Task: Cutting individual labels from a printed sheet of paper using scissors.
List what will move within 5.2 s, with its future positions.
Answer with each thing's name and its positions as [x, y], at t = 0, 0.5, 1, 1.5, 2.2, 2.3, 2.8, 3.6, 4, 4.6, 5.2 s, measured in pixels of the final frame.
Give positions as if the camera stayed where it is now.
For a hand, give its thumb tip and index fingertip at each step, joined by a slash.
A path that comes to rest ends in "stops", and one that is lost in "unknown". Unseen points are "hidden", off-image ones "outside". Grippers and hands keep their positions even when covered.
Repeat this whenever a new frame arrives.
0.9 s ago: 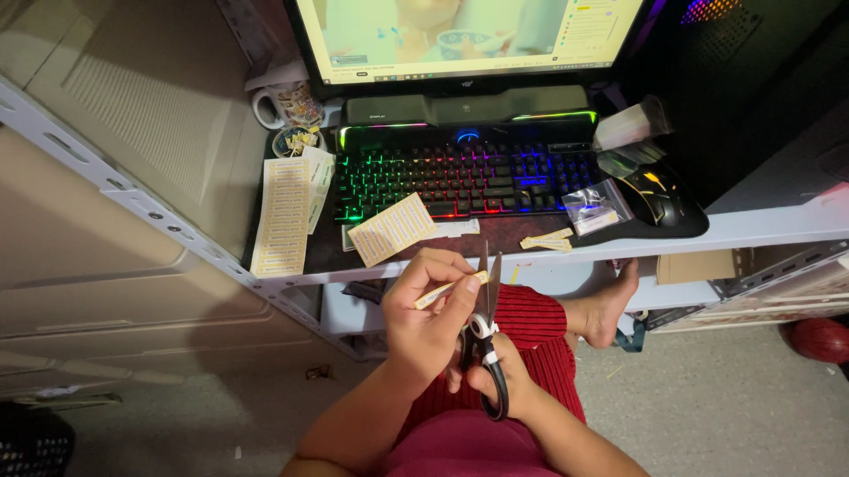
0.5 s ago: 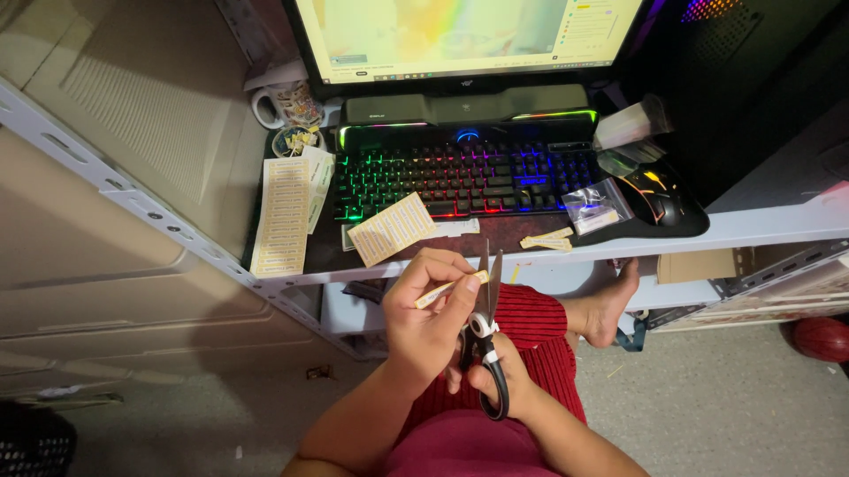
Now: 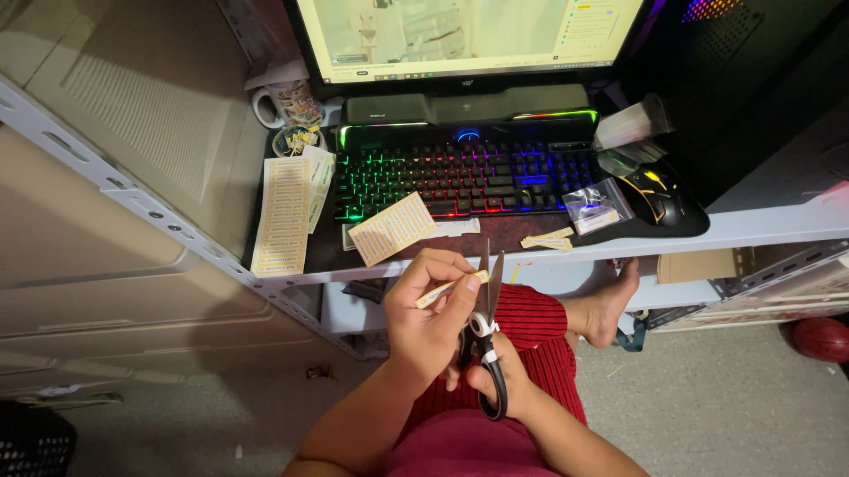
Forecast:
black and white scissors: [483, 329] [483, 328] [486, 326] [583, 280] [515, 300] [488, 324] [482, 328] stops
narrow yellow-edged paper label strip: [451, 288] [451, 288] [453, 285] [486, 292] [468, 299] [465, 296] [471, 292] [471, 300] stops
left hand: [470, 277]/[464, 286] [472, 276]/[465, 286] [474, 275]/[468, 285] [484, 293]/[483, 298] [470, 282]/[465, 286] [465, 277]/[458, 280] [468, 277]/[462, 286] stops
right hand: [474, 376]/[452, 371] [477, 373]/[453, 374] [484, 373]/[453, 373] [492, 287]/[512, 278] [486, 348]/[473, 328] [478, 371]/[459, 373] [476, 374]/[453, 378] stops

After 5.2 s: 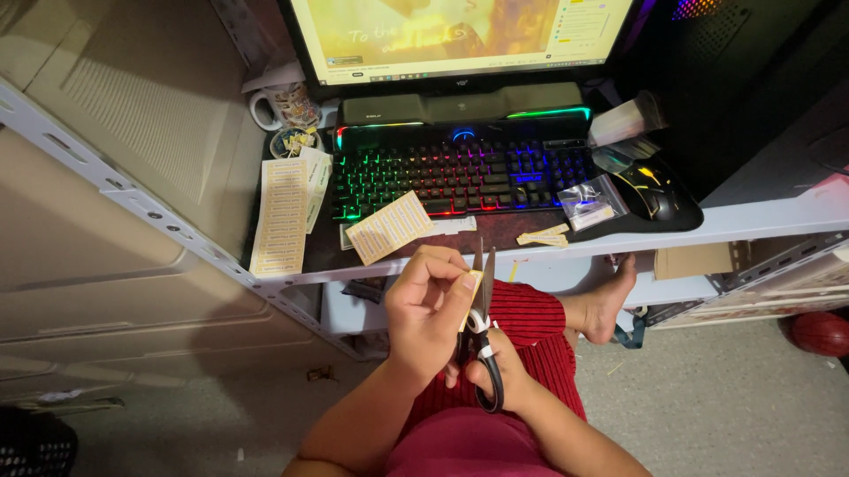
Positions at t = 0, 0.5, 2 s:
black and white scissors: [479, 325] [481, 322] [578, 285]
left hand: [467, 275]/[463, 286] [472, 274]/[463, 286] [482, 317]/[483, 299]
right hand: [476, 371]/[452, 376] [479, 366]/[457, 378] [482, 309]/[501, 297]

